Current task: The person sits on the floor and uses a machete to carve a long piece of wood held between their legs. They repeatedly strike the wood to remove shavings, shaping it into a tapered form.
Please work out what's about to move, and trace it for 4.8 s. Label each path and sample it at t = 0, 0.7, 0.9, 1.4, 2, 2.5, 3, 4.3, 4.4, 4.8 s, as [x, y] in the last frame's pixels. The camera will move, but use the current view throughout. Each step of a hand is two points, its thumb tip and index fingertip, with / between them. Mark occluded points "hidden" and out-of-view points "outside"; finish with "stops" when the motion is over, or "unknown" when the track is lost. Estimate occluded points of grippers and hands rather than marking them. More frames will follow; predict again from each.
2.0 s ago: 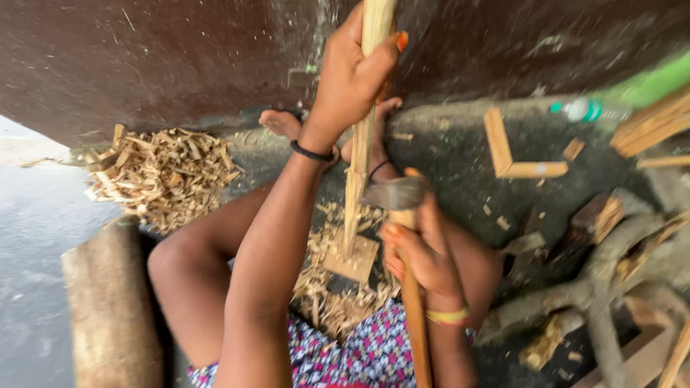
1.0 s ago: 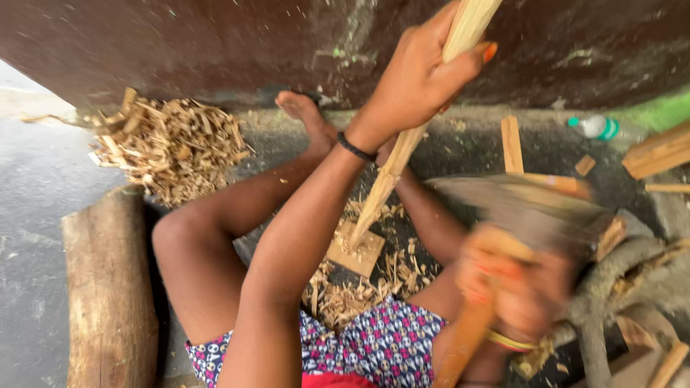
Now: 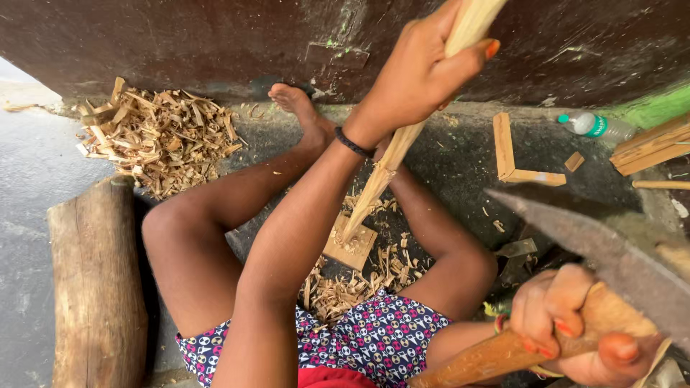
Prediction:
long pale tapered wooden stick: [410, 131] [400, 134] [389, 123] [387, 118] [390, 119] [385, 114] [401, 106] [378, 118] [373, 124] [340, 132]
wooden-handled hatchet (adze): [593, 318] [480, 275] [503, 283] [426, 255] [389, 264] [451, 269] [396, 287] [380, 242] [381, 249] [400, 277]
left hand: [488, 46]/[492, 8] [485, 34]/[473, 30] [456, 23]/[446, 32] [445, 26]/outside [448, 31]/outside [436, 13]/[443, 19] [442, 20]/outside [408, 44]/[406, 22] [401, 41]/[398, 19] [346, 52]/[346, 43]
right hand: [561, 298]/[584, 222] [492, 278]/[484, 262] [500, 273]/[486, 283] [423, 233]/[449, 184] [377, 226]/[402, 193] [459, 255]/[472, 199] [362, 171]/[381, 137] [350, 102]/[381, 76] [355, 116]/[383, 89] [379, 262]/[381, 234]

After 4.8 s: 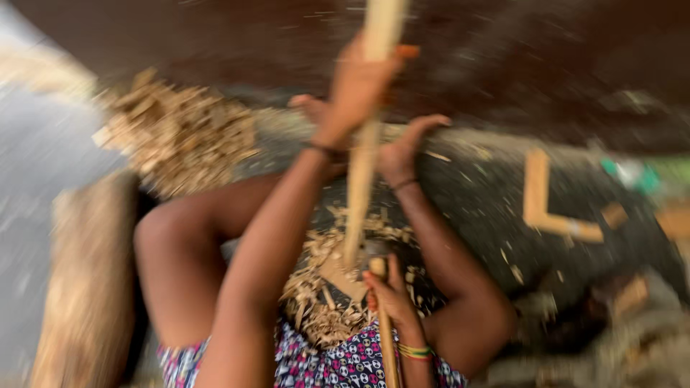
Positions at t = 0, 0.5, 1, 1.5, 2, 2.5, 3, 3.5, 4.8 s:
long pale tapered wooden stick: [368, 135] [405, 149] [406, 162] [411, 167] [413, 145] [418, 148] [412, 134] [409, 123] [431, 133]
wooden-handled hatchet (adze): [382, 296] [388, 319] [391, 317] [392, 316] [392, 310] [392, 310] [392, 308] [397, 304] [426, 293]
left hand: [397, 59]/[401, 51] [446, 80]/[433, 98] [459, 93]/[450, 99] [469, 95]/[462, 93] [451, 93]/[447, 95] [458, 109]/[449, 72] [458, 53]/[447, 75] [457, 44]/[453, 59] [492, 73]/[492, 63]
right hand: [366, 274]/[377, 248] [381, 282]/[389, 265] [377, 307]/[380, 304] [380, 313]/[379, 302] [381, 311]/[378, 297] [378, 311]/[382, 293] [378, 307]/[384, 289] [385, 305]/[386, 291] [419, 300]/[410, 280]

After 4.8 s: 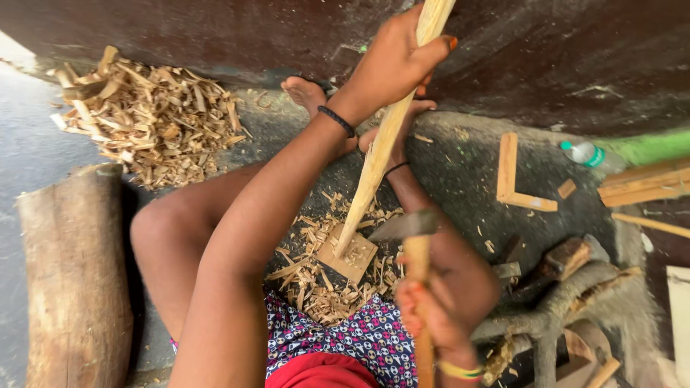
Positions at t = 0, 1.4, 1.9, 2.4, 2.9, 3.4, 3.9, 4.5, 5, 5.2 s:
wooden-handled hatchet (adze): [418, 275] [402, 252] [565, 286] [468, 242] [425, 242] [593, 273] [431, 241] [430, 238] [622, 301] [450, 234]
left hand: [452, 42]/[449, 28] [453, 29]/[434, 22] [444, 33]/[440, 24] [451, 33]/[437, 18] [455, 34]/[442, 25] [454, 34]/[439, 27] [447, 36]/[435, 20] [452, 32]/[444, 11] [444, 31]/[431, 14] [443, 29]/[433, 11]
right hand: [413, 284]/[400, 264] [410, 236]/[386, 229] [609, 320]/[541, 257] [488, 243]/[451, 217] [433, 233]/[405, 222] [633, 291]/[566, 231] [438, 235]/[410, 228] [438, 224]/[412, 217] [527, 239]/[482, 219] [433, 219]/[408, 214]

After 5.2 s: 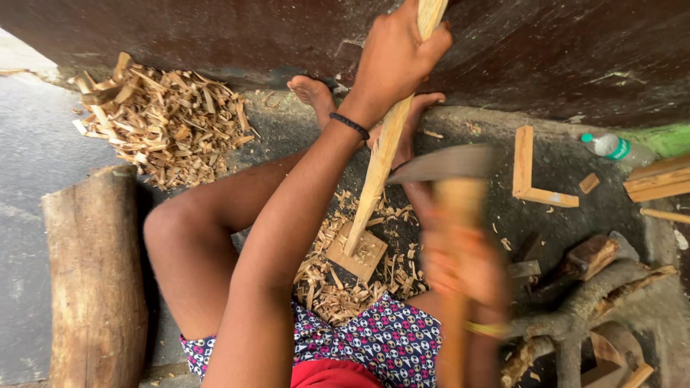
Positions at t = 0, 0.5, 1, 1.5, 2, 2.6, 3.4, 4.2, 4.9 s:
long pale tapered wooden stick: [395, 121] [391, 125] [398, 124] [402, 109] [398, 111] [406, 106] [400, 106] [401, 99] [402, 105]
wooden-handled hatchet (adze): [458, 232] [570, 233] [440, 235] [450, 237] [490, 249] [525, 245] [576, 265] [596, 239] [627, 252]
left hand: [442, 28]/[432, 11] [438, 28]/[423, 10] [444, 31]/[433, 10] [458, 16]/[455, 16] [454, 19]/[450, 14] [466, 16]/[454, 9] [456, 13]/[449, 2] [450, 12]/outside [458, 13]/[450, 8]
right hand: [440, 217]/[415, 213] [594, 234]/[529, 197] [445, 222]/[425, 221] [444, 237]/[432, 224] [496, 248]/[474, 229] [387, 121]/[423, 98] [538, 229]/[498, 206] [593, 247]/[547, 217] [659, 270]/[596, 214]

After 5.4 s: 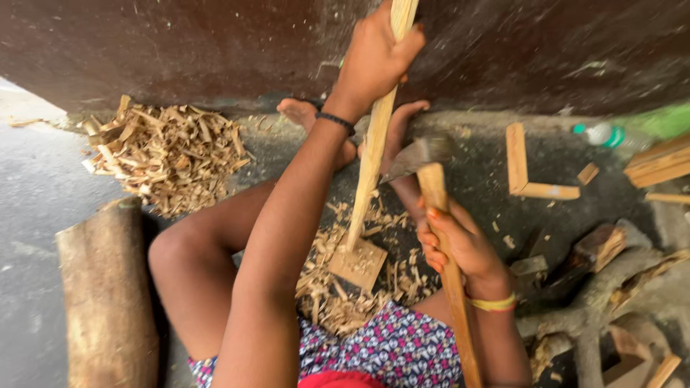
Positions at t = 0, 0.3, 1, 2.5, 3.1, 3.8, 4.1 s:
wooden-handled hatchet (adze): [439, 221] [595, 227] [522, 215] [484, 214] [417, 245] [435, 233] [467, 220]
left hand: [423, 27]/[415, 20] [425, 35]/[419, 43] [428, 33]/[422, 36] [425, 28]/[420, 36] [430, 31]/[414, 46] [432, 29]/[412, 43] unknown
right hand: [435, 210]/[422, 209] [634, 237]/[574, 203] [526, 212]/[490, 194] [485, 205]/[464, 199] [408, 223]/[400, 227] [438, 222]/[421, 221] [462, 214]/[443, 210]

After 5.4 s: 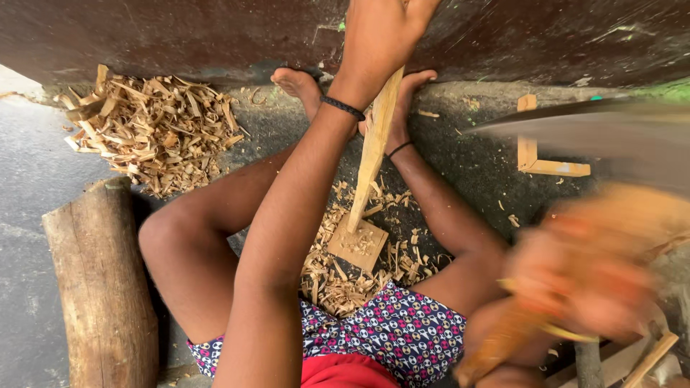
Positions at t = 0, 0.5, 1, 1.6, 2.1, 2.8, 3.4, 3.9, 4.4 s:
long pale tapered wooden stick: [384, 105] [382, 101] [393, 102] [386, 102] [393, 113] [405, 130] [391, 144] [378, 130] [386, 122]
wooden-handled hatchet (adze): [582, 242] [491, 201] [429, 222] [639, 233] [416, 224] [433, 232] [433, 251] [535, 288] [422, 244]
right hand: [449, 202]/[431, 203] [488, 191]/[464, 185] [438, 205]/[425, 210] [651, 224]/[590, 197] [409, 205]/[401, 210] [436, 217]/[421, 217] [418, 239]/[406, 237] [537, 293]/[498, 259] [418, 229]/[408, 228]

